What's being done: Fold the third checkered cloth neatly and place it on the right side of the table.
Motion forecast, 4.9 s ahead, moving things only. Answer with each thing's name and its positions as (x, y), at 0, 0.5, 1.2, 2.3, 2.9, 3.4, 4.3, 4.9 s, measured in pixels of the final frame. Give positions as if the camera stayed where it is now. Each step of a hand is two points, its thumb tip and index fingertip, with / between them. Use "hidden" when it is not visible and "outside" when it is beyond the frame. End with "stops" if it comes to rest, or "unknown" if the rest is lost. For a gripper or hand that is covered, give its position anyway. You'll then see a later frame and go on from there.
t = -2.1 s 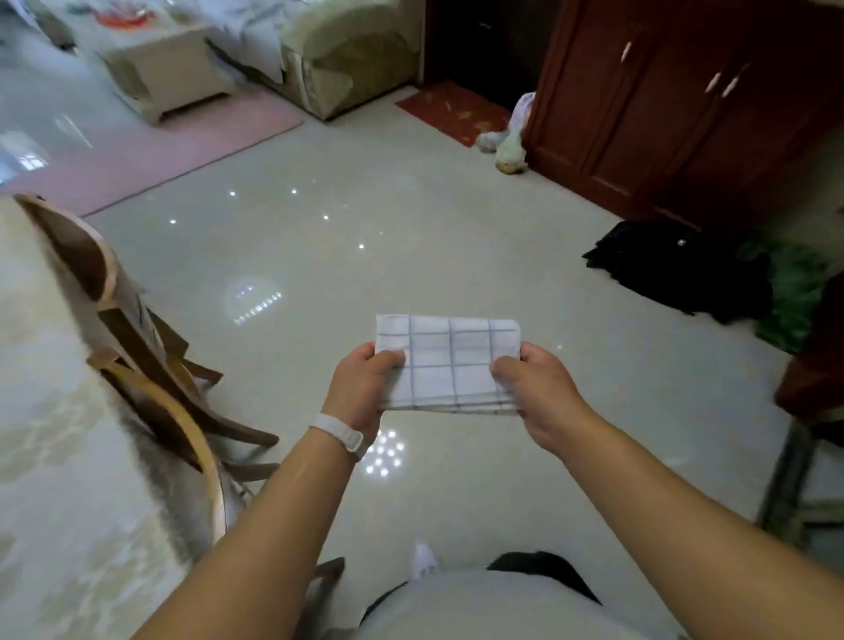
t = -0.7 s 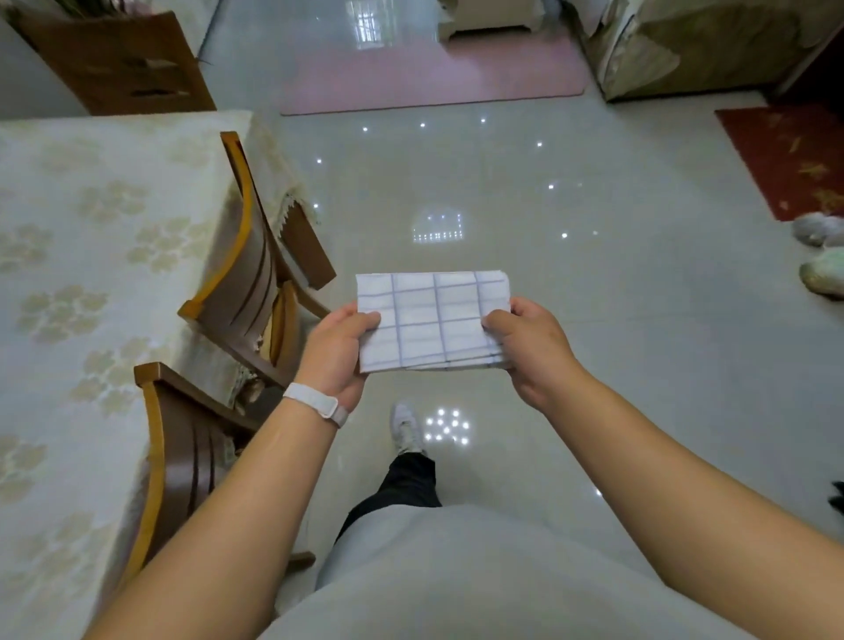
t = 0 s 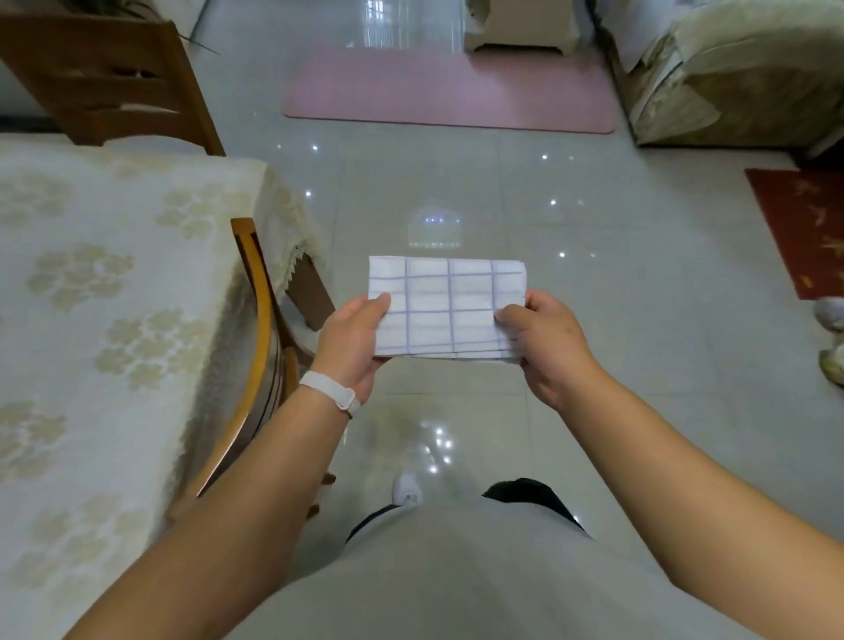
folded white checkered cloth: (447, 307) (458, 209) (458, 96) outside outside outside outside outside
left hand: (388, 298)/(391, 299) (412, 201)/(415, 201) (418, 93)/(419, 92) outside outside outside outside outside
right hand: (501, 317)/(497, 311) (507, 211)/(504, 202) (502, 81)/(495, 82) outside outside outside outside outside

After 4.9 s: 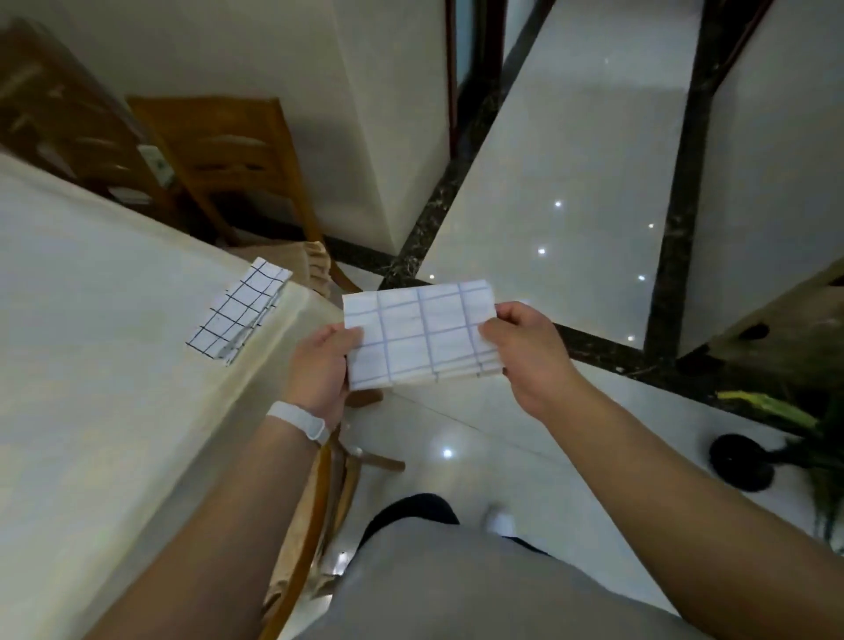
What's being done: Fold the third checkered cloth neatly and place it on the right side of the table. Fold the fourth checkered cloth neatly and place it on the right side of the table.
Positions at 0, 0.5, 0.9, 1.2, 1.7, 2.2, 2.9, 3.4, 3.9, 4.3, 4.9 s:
folded white checkered cloth: (422, 334) (347, 283) (290, 275) (249, 302) (240, 321) (237, 318) (233, 323) (233, 323) (233, 323) (233, 323) hidden
left hand: (362, 332)/(367, 330) (295, 293)/(296, 288) (241, 288)/(242, 291) (206, 325)/(206, 322) (194, 340)/(194, 344) (185, 339)/(180, 348) (166, 339)/(152, 350) (165, 424)/(143, 444) outside outside outside
right hand: (483, 328)/(474, 323) (380, 253)/(375, 254) (317, 239)/(306, 238) (268, 260)/(262, 262) (253, 277)/(249, 275) (242, 268)/(247, 267) (176, 282)/(167, 291) (158, 362)/(144, 374) outside outside outside

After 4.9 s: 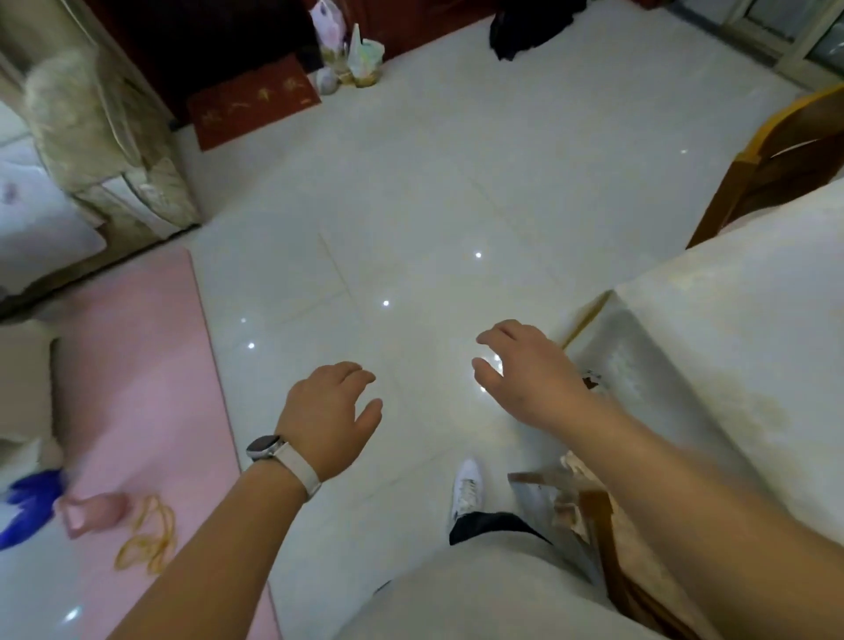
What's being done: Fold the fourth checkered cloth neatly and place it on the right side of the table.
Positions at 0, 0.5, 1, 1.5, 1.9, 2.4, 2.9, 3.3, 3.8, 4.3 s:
left hand: (378, 398)/(366, 386) (381, 277)/(373, 276) (371, 168)/(376, 165) (445, 113)/(453, 107) (567, 51)/(574, 46) (652, 12)/(658, 11) outside outside outside outside
right hand: (477, 356)/(479, 335) (461, 269)/(466, 260) (423, 166)/(436, 163) (486, 115)/(501, 116) (603, 64)/(614, 68) (687, 26)/(696, 37) outside outside outside outside

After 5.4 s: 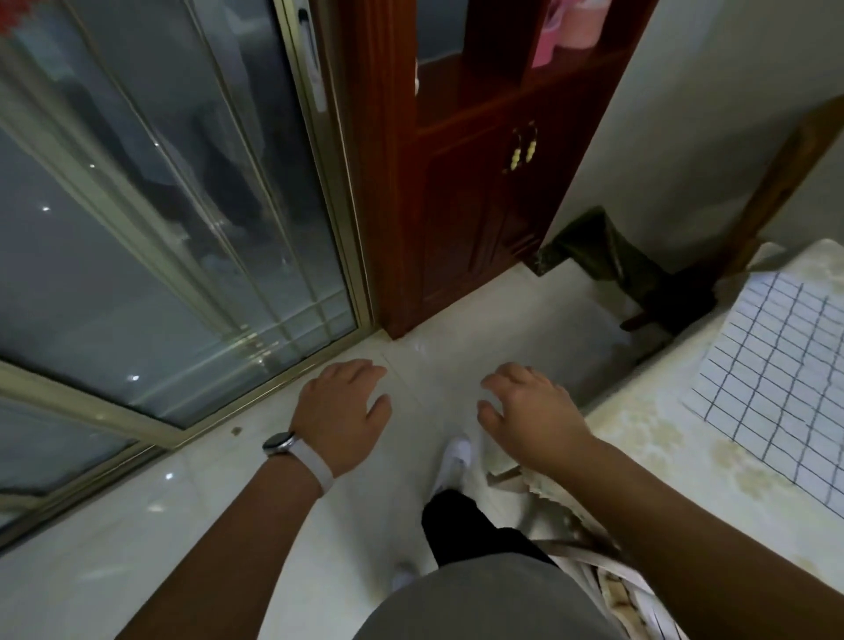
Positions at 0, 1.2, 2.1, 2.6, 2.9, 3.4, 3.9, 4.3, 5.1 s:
white cloth with dark grid: (798, 389) (798, 389) (798, 389) (798, 389) (798, 389) (798, 389) (798, 389) (807, 393) outside
left hand: (385, 395)/(380, 371) (564, 169)/(558, 179) (703, 204)/(711, 210) (813, 259)/(818, 270) (841, 292)/outside outside outside outside outside
right hand: (478, 401)/(480, 379) (602, 201)/(606, 208) (726, 240)/(728, 255) (819, 308)/(816, 324) (841, 351)/(839, 368) outside outside outside outside

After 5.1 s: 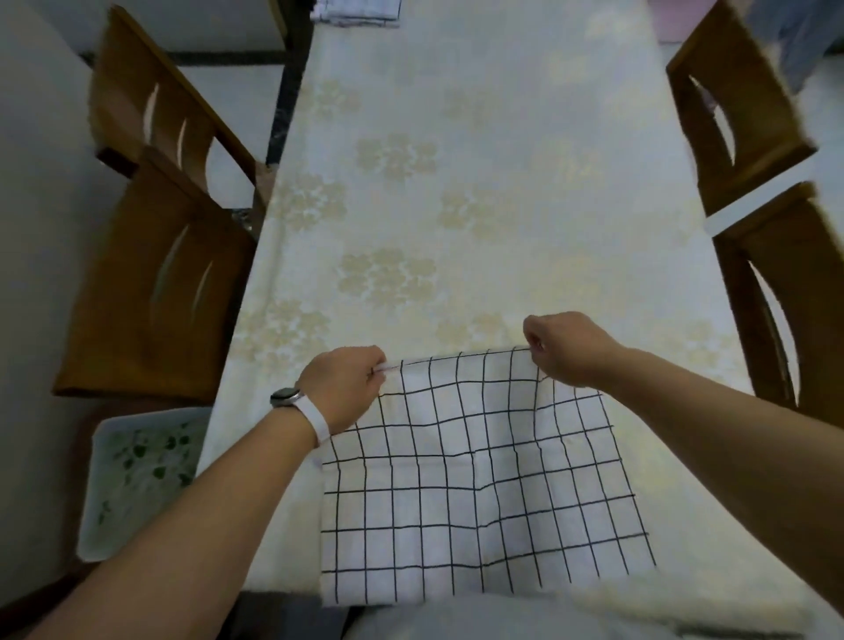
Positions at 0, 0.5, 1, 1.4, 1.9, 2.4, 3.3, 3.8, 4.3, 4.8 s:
white cloth with dark grid: (475, 468) (485, 454) (486, 487) (484, 480) (478, 485) (473, 493) (473, 493) (473, 493) (473, 493) (481, 507)
left hand: (382, 368)/(379, 375) (373, 364)/(373, 369) (361, 449)/(361, 453) (353, 526)/(358, 528) (343, 559)/(347, 565) (443, 542)/(440, 500) (425, 506)/(399, 432) (391, 490)/(369, 438) (325, 542)/(321, 514) (330, 513)/(306, 478)
right hand: (542, 345)/(540, 348) (599, 367)/(600, 380) (610, 476)/(615, 479) (609, 562)/(613, 561) (596, 588)/(599, 584) (548, 546)/(546, 494) (563, 502)/(585, 441) (536, 488)/(542, 436) (351, 459)/(340, 433) (332, 450)/(328, 450)

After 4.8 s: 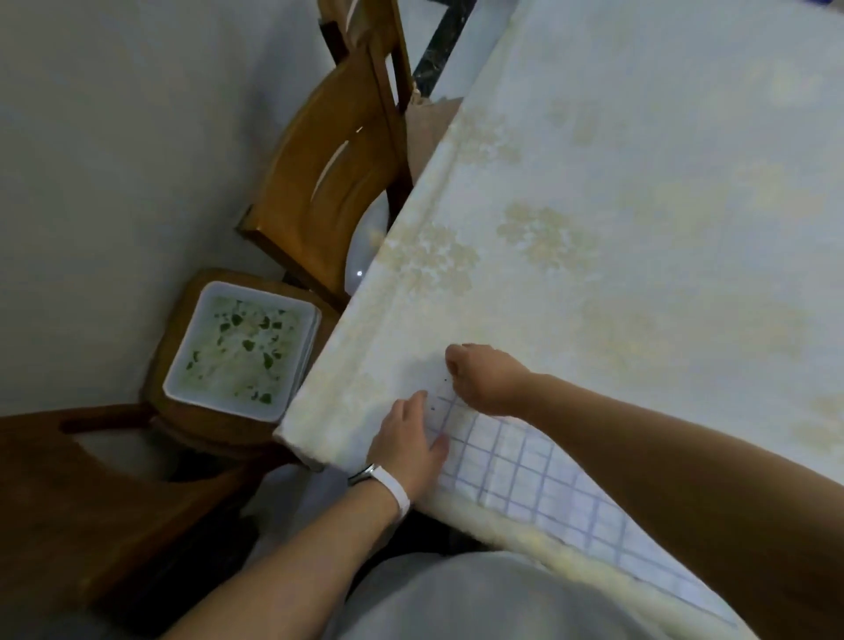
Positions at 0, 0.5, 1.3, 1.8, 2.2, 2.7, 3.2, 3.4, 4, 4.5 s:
white cloth with dark grid: (561, 488) (585, 485) (656, 507) (645, 499) (632, 502) (658, 516) stops
left hand: (445, 433)/(425, 394) (463, 425)/(452, 440) (706, 573)/(715, 558) (756, 598)/(758, 583) (723, 618)/(727, 594) (739, 567)/(720, 504) (696, 536)/(687, 465) (681, 528)/(670, 459) (672, 523)/(648, 456) (652, 517)/(652, 451)
right hand: (464, 377)/(460, 375) (520, 374)/(505, 372) (741, 489)/(732, 483) (784, 527)/(784, 520) (776, 544)/(774, 535) (765, 552)/(742, 512) (732, 533)/(723, 484) (725, 534)/(721, 491) (748, 513)/(729, 495) (728, 537)/(728, 499)

